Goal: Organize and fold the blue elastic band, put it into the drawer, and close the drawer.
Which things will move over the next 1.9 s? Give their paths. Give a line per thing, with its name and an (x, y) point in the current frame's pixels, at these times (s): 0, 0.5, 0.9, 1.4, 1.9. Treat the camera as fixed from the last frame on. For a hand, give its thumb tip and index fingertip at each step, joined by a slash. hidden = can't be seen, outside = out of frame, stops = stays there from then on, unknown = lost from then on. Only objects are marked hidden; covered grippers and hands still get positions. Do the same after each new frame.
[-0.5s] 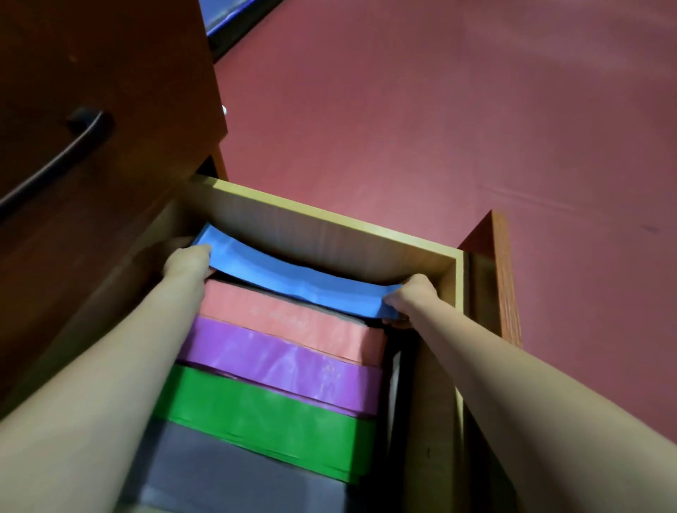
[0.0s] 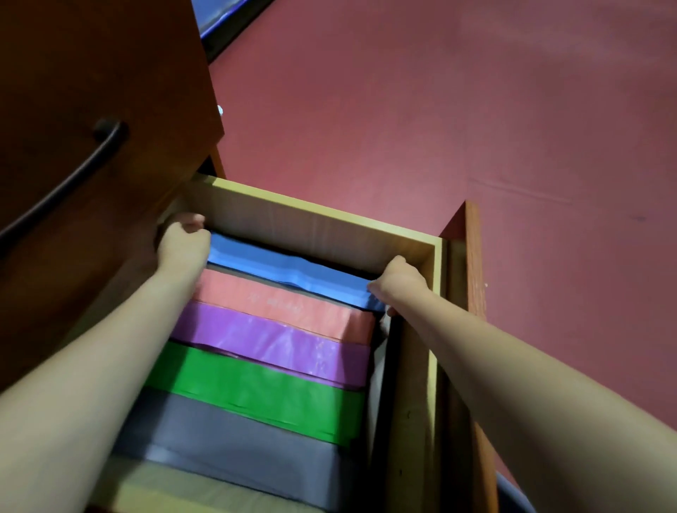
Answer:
blue elastic band: (290, 271) (299, 294) stops
wooden drawer: (291, 344) (284, 381) (276, 385) (217, 381) (177, 244)
left hand: (203, 230)/(202, 217) (473, 394)/(464, 327) (494, 446)/(485, 364) (380, 410)/(389, 327) (163, 360)/(185, 281)
right hand: (378, 284)/(389, 274) (474, 350)/(458, 319) (503, 422)/(473, 391) (404, 406)/(371, 369) (191, 324)/(180, 318)

